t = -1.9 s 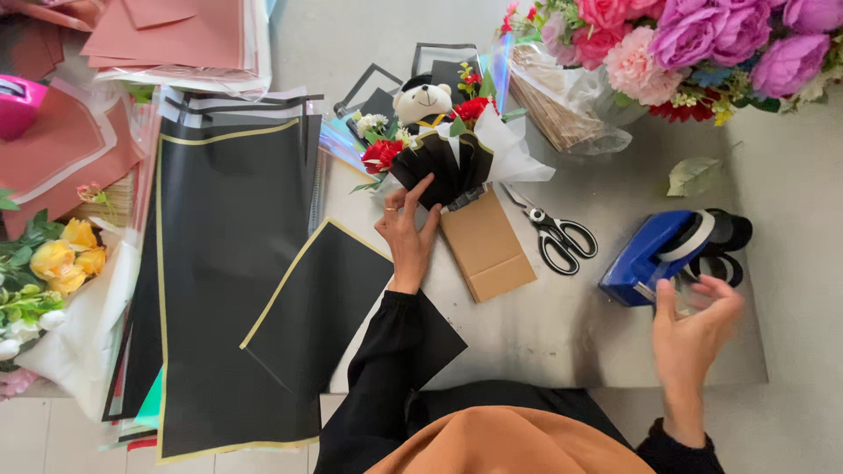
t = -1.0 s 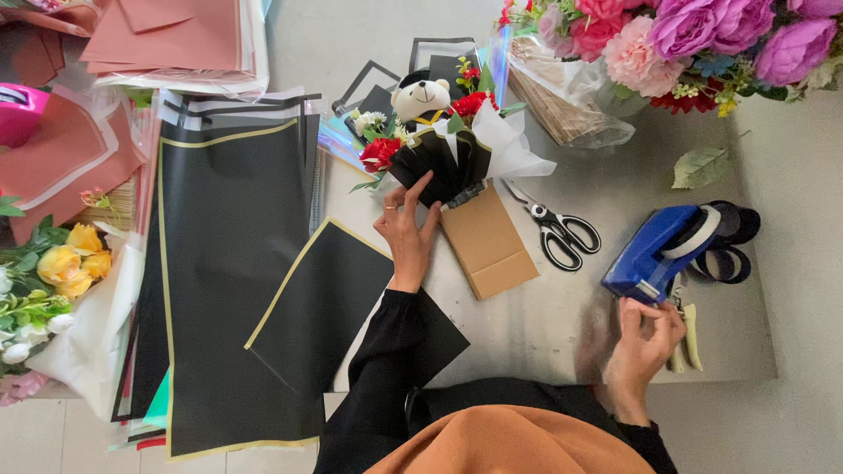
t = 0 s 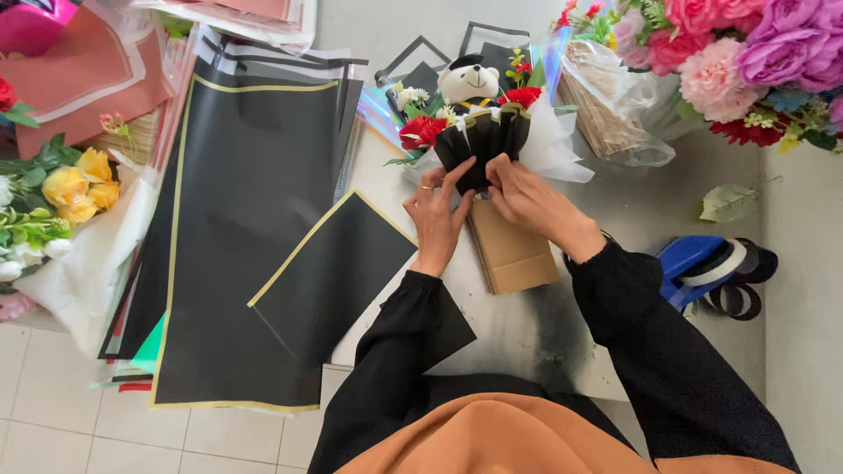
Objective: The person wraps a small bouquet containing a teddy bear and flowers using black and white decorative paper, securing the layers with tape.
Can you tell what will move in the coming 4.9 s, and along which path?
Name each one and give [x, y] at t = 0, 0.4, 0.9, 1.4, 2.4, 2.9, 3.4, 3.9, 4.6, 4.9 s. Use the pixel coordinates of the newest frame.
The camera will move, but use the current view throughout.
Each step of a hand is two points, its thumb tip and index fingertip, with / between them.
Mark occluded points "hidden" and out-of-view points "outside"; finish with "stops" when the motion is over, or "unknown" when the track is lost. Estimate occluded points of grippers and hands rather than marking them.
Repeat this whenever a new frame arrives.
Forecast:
blue tape dispenser: [695, 269] [695, 269] [695, 269] [695, 269] [698, 285] [699, 308] [696, 308] [668, 274] [635, 252] [635, 252]
teddy bear and flower bouquet: [483, 155] [485, 153] [487, 153] [491, 151] [506, 162] [509, 165] [504, 165] [505, 163] [504, 159] [492, 159]
right hand: [486, 189]/[493, 181] [482, 185]/[489, 176] [490, 178]/[490, 172] [497, 184]/[497, 186] [685, 309]/[683, 307] [704, 331]/[692, 336] [700, 340]/[683, 327] [683, 330]/[671, 334] [677, 338]/[676, 341] [655, 300]/[642, 284]

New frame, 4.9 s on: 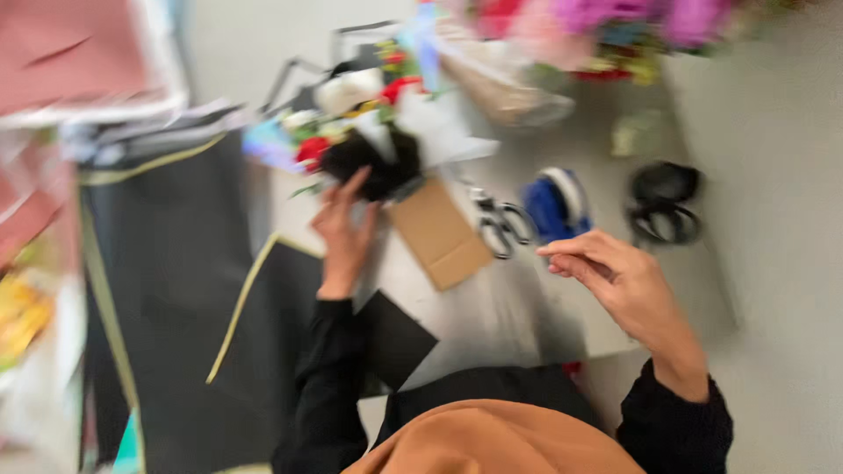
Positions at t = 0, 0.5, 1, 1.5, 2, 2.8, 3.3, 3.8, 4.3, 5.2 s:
small black paper square: [394, 338] [394, 338] [394, 338] [394, 338] [394, 338] [394, 338] [394, 338] [394, 338] [383, 335] [434, 258]
teddy bear and flower bouquet: [385, 163] [387, 151] [392, 145] [393, 142] [387, 144] [397, 139] [387, 148] [391, 147] stops
left hand: [373, 205]/[362, 174] [368, 205]/[358, 173] [367, 218]/[351, 181] [349, 192]/[351, 192] [389, 235]/[352, 215] [402, 235]/[365, 203] [400, 226]/[373, 198] [404, 228]/[381, 194] [320, 357]/[316, 337] [391, 284]/[397, 284]
right hand: [562, 262]/[546, 249] [380, 202]/[367, 186] [378, 197]/[366, 183] [377, 198]/[366, 184] [374, 200]/[365, 183] [383, 190]/[374, 177] [384, 212]/[367, 203] [398, 192]/[384, 187] [372, 328]/[365, 302] [458, 255]/[455, 243]

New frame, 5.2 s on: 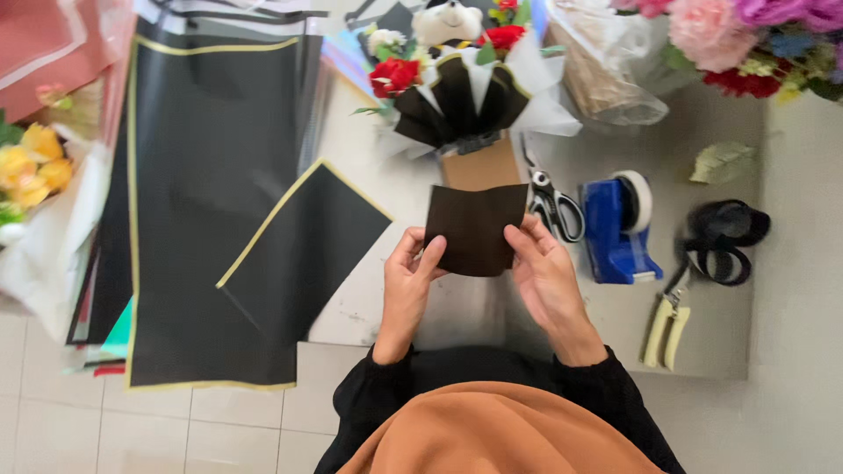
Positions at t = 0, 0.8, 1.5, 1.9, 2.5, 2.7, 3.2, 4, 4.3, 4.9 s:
small black paper square: [474, 229] [519, 261] [507, 318] [502, 302] [501, 247] [500, 245] [496, 250] [487, 236] [501, 215] [504, 264]
left hand: [436, 240]/[441, 242] [491, 263]/[495, 273] [497, 325]/[498, 316] [493, 306]/[491, 295] [492, 253]/[472, 219] [486, 251]/[466, 220] [484, 261]/[460, 226] [478, 260]/[467, 248] [460, 243]/[452, 241] [492, 272]/[494, 271]
right hand: [510, 230]/[509, 217] [546, 268]/[535, 274] [530, 319]/[521, 314] [516, 297]/[516, 308] [508, 254]/[510, 241] [503, 256]/[515, 241] [501, 263]/[537, 225] [501, 253]/[507, 251] [517, 247]/[532, 241] [515, 270]/[514, 268]

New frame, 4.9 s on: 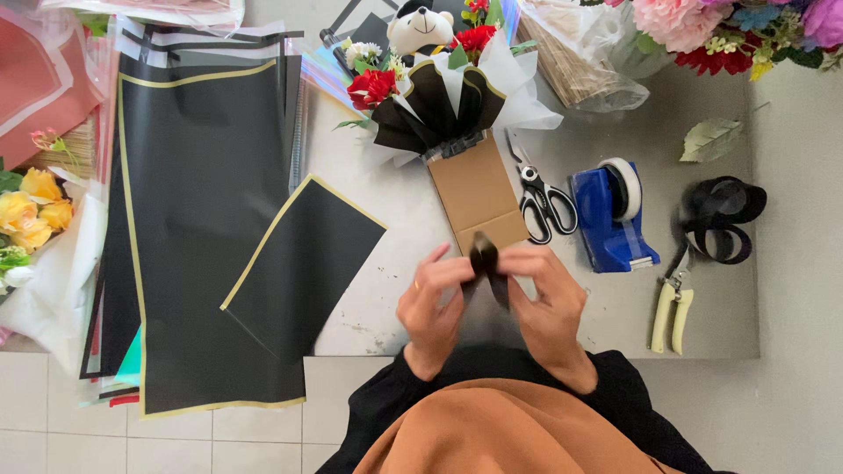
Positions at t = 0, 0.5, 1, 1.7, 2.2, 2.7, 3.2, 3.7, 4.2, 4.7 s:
small black paper square: [483, 263] [489, 350] [480, 245] [478, 227] [475, 234] [486, 229] [502, 249] [494, 239] [466, 202] [491, 199]
left hand: [473, 273]/[474, 271] [463, 346]/[479, 332] [461, 273]/[457, 269] [470, 255]/[445, 222] [471, 259]/[447, 221] [479, 261]/[472, 245] [473, 270]/[466, 257] [484, 269]/[473, 240] [474, 247]/[464, 226] [509, 242]/[490, 223]
right hand: [496, 268]/[494, 267] [502, 318]/[495, 325] [474, 278]/[506, 284] [477, 257]/[488, 236] [473, 264]/[492, 211] [477, 257]/[496, 218] [474, 284]/[486, 227] [528, 244]/[556, 176] [654, 266]/[651, 256] [648, 277]/[648, 281]

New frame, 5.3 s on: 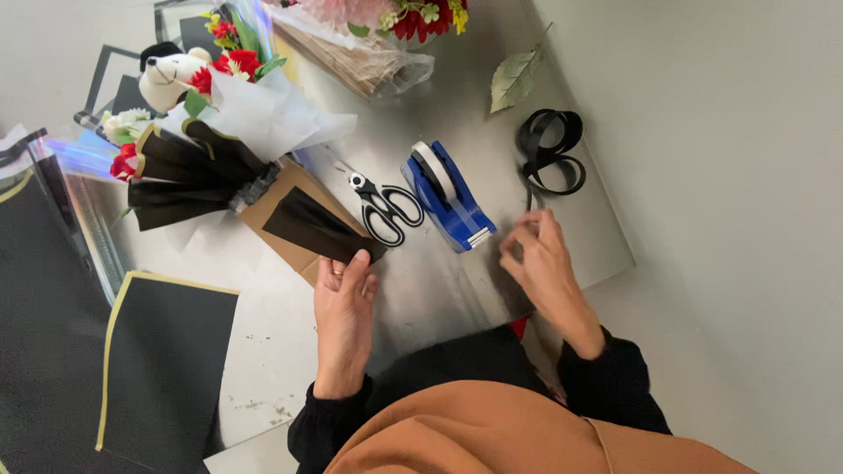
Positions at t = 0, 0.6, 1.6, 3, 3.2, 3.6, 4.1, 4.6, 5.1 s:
small black paper square: [320, 228] [307, 248] [264, 245] [276, 265] [289, 261] [293, 253] [322, 141] [253, 140] [247, 127]
left hand: [362, 262]/[345, 246] [350, 281]/[328, 256] [315, 246]/[300, 238] [328, 261]/[306, 252] [337, 276]/[306, 263] [323, 285]/[299, 274] [263, 223]/[271, 210] [224, 189]/[215, 163] [258, 213]/[263, 187]
right hand: [506, 250]/[510, 250] [354, 273]/[352, 221] [353, 268]/[356, 249] [343, 261]/[364, 231] [340, 297]/[327, 230] [330, 297]/[306, 240] [317, 194]/[332, 143] [271, 170]/[270, 123] [270, 159]/[275, 116]

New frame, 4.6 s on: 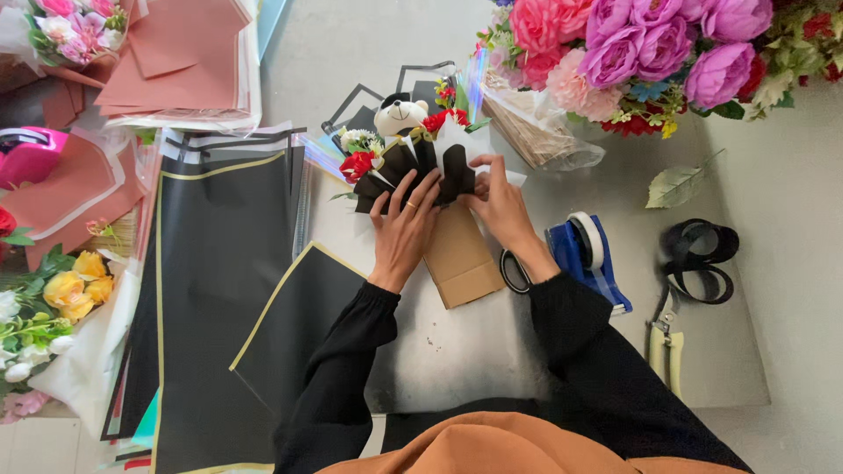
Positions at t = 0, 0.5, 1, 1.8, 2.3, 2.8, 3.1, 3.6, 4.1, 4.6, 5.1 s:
small black paper square: [456, 174] [451, 163] [443, 161] [446, 161] [451, 157] [442, 153] [442, 152] [454, 154] [453, 154] [447, 156] [445, 155]
left hand: [433, 201]/[439, 181] [441, 227]/[456, 209] [437, 221]/[446, 198] [433, 222]/[451, 200] [432, 223]/[451, 197] [444, 208]/[449, 191] [442, 201]/[452, 181] [448, 201]/[457, 187] stops
right hand: [457, 199]/[474, 165] [456, 191]/[474, 161] [451, 195]/[470, 165] [458, 193]/[474, 163] [452, 189]/[473, 164] [457, 186]/[472, 169] [459, 175]/[462, 176] [456, 183]/[458, 184] [464, 167]/[482, 151] [453, 135]/[458, 123] [620, 296]/[625, 288]

